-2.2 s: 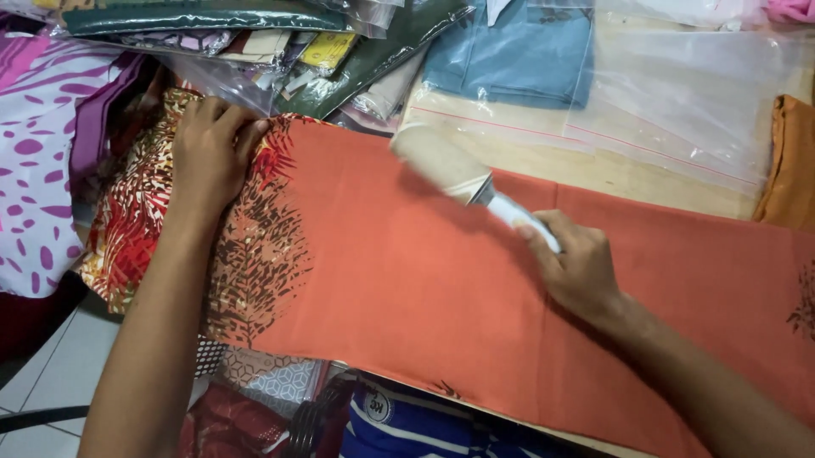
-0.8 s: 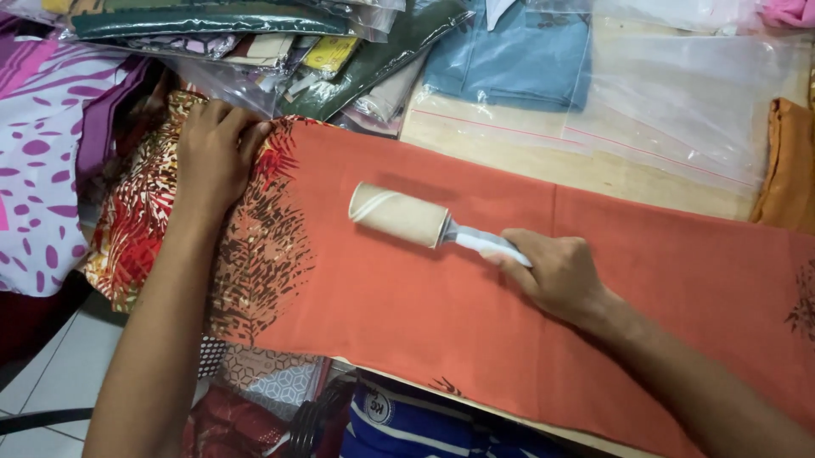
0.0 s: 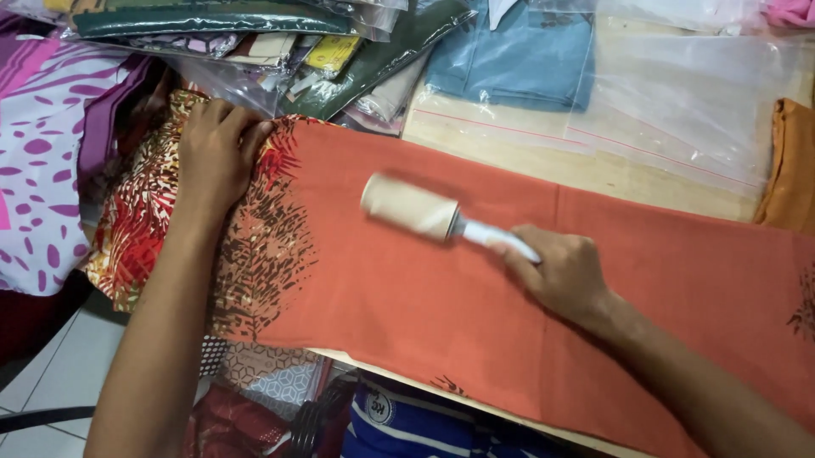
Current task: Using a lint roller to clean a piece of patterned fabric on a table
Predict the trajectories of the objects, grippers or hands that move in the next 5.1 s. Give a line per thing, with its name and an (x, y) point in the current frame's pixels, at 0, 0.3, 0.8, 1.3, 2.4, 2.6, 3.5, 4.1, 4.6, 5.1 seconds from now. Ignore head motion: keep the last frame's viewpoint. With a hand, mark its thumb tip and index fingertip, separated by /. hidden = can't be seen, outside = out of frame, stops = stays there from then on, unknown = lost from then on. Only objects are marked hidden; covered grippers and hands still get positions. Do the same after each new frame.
lint roller with white handle: (442, 219) (458, 199) (474, 181) (395, 300) (418, 268) (475, 187) (431, 155) (317, 278) (386, 171) (367, 176)
left hand: (269, 126)/(257, 125) (269, 125)/(257, 124) (269, 124)/(254, 125) (268, 123)/(257, 117) (270, 124)/(252, 123) (268, 124)/(252, 119) (228, 137)/(207, 99) (234, 132)/(194, 125) (238, 135)/(208, 116) (238, 133)/(210, 96)
right hand: (500, 250)/(508, 239) (522, 239)/(521, 234) (520, 221)/(524, 225) (459, 344)/(471, 312) (489, 302)/(491, 275) (530, 221)/(533, 219) (482, 197)/(487, 198) (374, 312)/(400, 289) (444, 194)/(453, 191) (421, 201)/(434, 199)

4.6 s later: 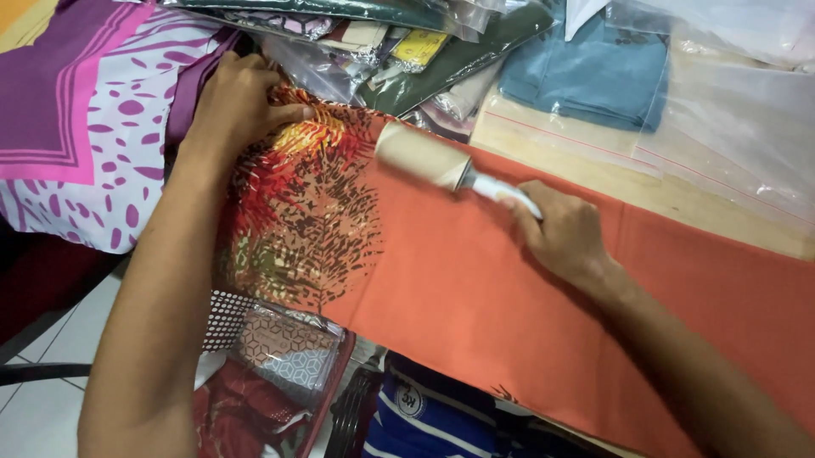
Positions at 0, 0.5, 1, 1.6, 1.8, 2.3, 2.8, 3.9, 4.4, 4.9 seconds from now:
lint roller with white handle: (453, 170) (436, 173) (425, 144) (349, 279) (359, 246) (349, 315) (374, 239) (439, 141) (378, 126) (286, 255)
left hand: (311, 119)/(283, 97) (311, 117)/(286, 77) (303, 87)/(297, 101) (302, 80)/(298, 81) (303, 80)/(296, 82) (303, 80)/(295, 87) (303, 81)/(294, 84) (302, 85)/(283, 71) (269, 67)/(254, 67) (282, 55)/(261, 56)
right hand: (511, 200)/(518, 197) (489, 204)/(500, 204) (471, 196)/(489, 185) (410, 304)/(434, 288) (433, 274)/(442, 248) (418, 320)/(430, 299) (429, 279)/(456, 271) (486, 189)/(501, 192) (421, 174)/(448, 173) (347, 290)/(374, 277)

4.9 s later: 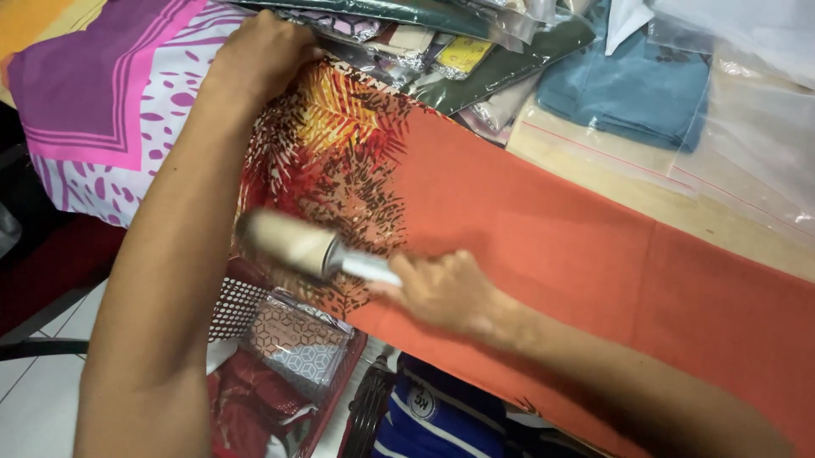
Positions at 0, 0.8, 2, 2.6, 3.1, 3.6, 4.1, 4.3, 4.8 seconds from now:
lint roller with white handle: (318, 252) (405, 203) (371, 289) (451, 163) (374, 125) (340, 115) (325, 105) (329, 92) (351, 109)
left hand: (322, 53)/(301, 53) (242, 202)/(242, 175) (276, 213)/(280, 173) (304, 241)/(292, 185) (301, 243)/(292, 187) (301, 241)/(292, 186) (302, 239)/(292, 186) (302, 240)/(293, 187) (297, 234)/(286, 179)
right hand: (377, 291)/(402, 279) (462, 236)/(476, 236) (441, 322)/(463, 327) (500, 200)/(516, 217) (418, 168)/(443, 163) (378, 155)/(410, 150) (361, 147)/(391, 145) (362, 141)/(396, 143) (394, 154)/(420, 165)

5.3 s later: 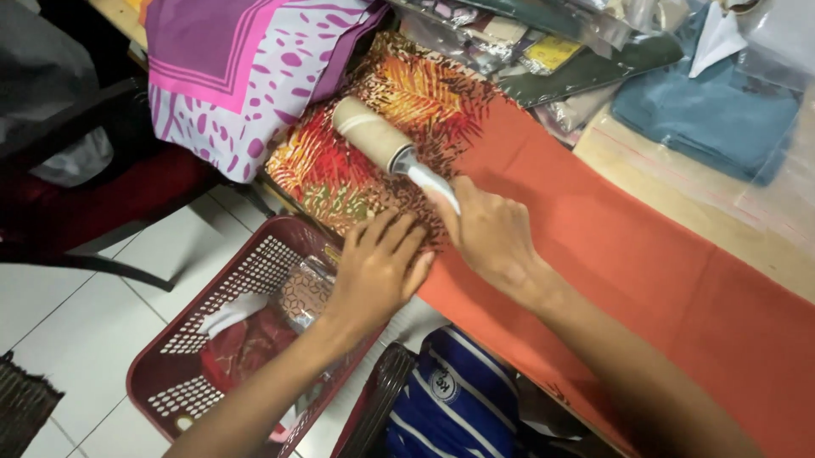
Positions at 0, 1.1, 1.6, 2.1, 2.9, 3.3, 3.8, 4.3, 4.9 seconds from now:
lint roller with white handle: (393, 151) (325, 215) (327, 216) (320, 206) (348, 180) (463, 104) (456, 117) (470, 129) (491, 107)
left hand: (432, 255)/(425, 231) (431, 259)/(425, 248) (430, 264)/(421, 247) (428, 263)/(420, 249) (427, 257)/(423, 243) (427, 256)/(430, 230) (427, 255)/(429, 231) (387, 128)/(384, 105) (391, 136)/(371, 107)
right hand: (433, 198)/(456, 199) (383, 247)/(396, 223) (377, 243)/(388, 217) (372, 239)/(393, 229) (408, 221)/(423, 208) (495, 143)/(517, 154) (496, 150)/(515, 160) (520, 147)/(526, 173) (526, 144)/(548, 160)

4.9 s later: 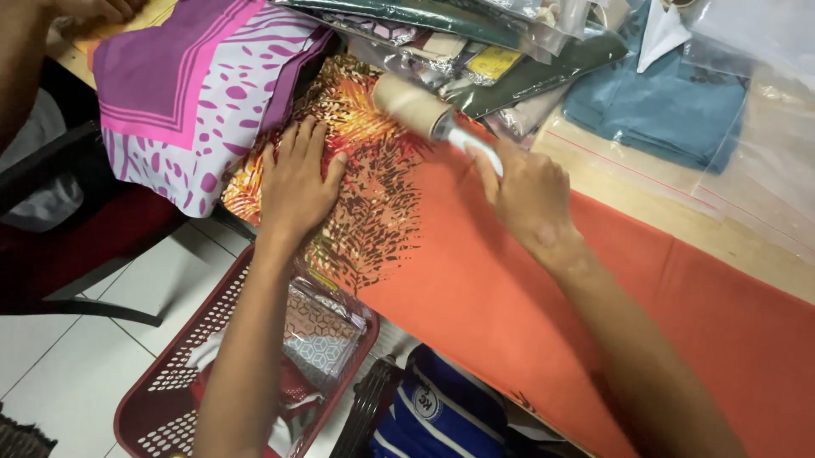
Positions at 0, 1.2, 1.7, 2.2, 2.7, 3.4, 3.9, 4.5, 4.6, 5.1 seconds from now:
lint roller with white handle: (436, 120) (413, 124) (410, 126) (391, 104) (367, 100) (381, 111) (412, 130) (436, 117) (425, 124) (421, 132)
right hand: (472, 153)/(499, 166) (458, 160)/(472, 166) (454, 161)/(468, 168) (429, 146)/(449, 152) (403, 143)/(428, 149) (415, 145)/(441, 157) (456, 164)/(475, 173) (468, 158)/(491, 168) (459, 171)/(485, 182) (455, 178)/(477, 189)

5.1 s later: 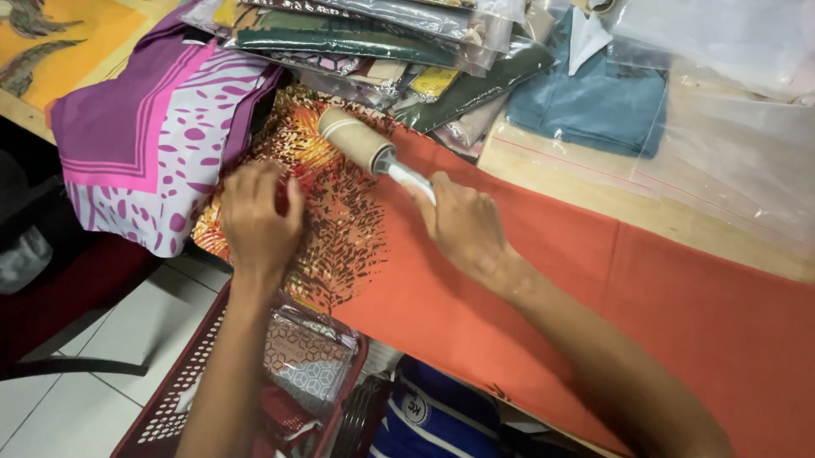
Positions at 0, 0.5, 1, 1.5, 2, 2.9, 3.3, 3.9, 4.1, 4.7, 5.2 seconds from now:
lint roller with white handle: (376, 154) (343, 172) (281, 229) (320, 168) (240, 247) (258, 238) (310, 167) (261, 231) (309, 159) (329, 130) (308, 160)
left hand: (296, 182)/(284, 172) (384, 269)/(376, 233) (390, 274)/(374, 255) (383, 273)/(379, 239) (383, 278)/(373, 255) (384, 280)/(372, 259) (386, 274)/(372, 250) (382, 276)/(372, 261) (385, 274)/(378, 242) (385, 273)/(380, 236) (385, 273)/(382, 237)
right hand: (413, 192)/(436, 200) (377, 210)/(403, 209) (324, 259)/(354, 245) (352, 205)/(382, 204) (284, 273)/(318, 246) (301, 270)/(331, 255) (341, 208)/(371, 205) (313, 261)/(339, 248) (349, 202)/(375, 198) (354, 167)/(385, 169) (348, 191)/(374, 189)

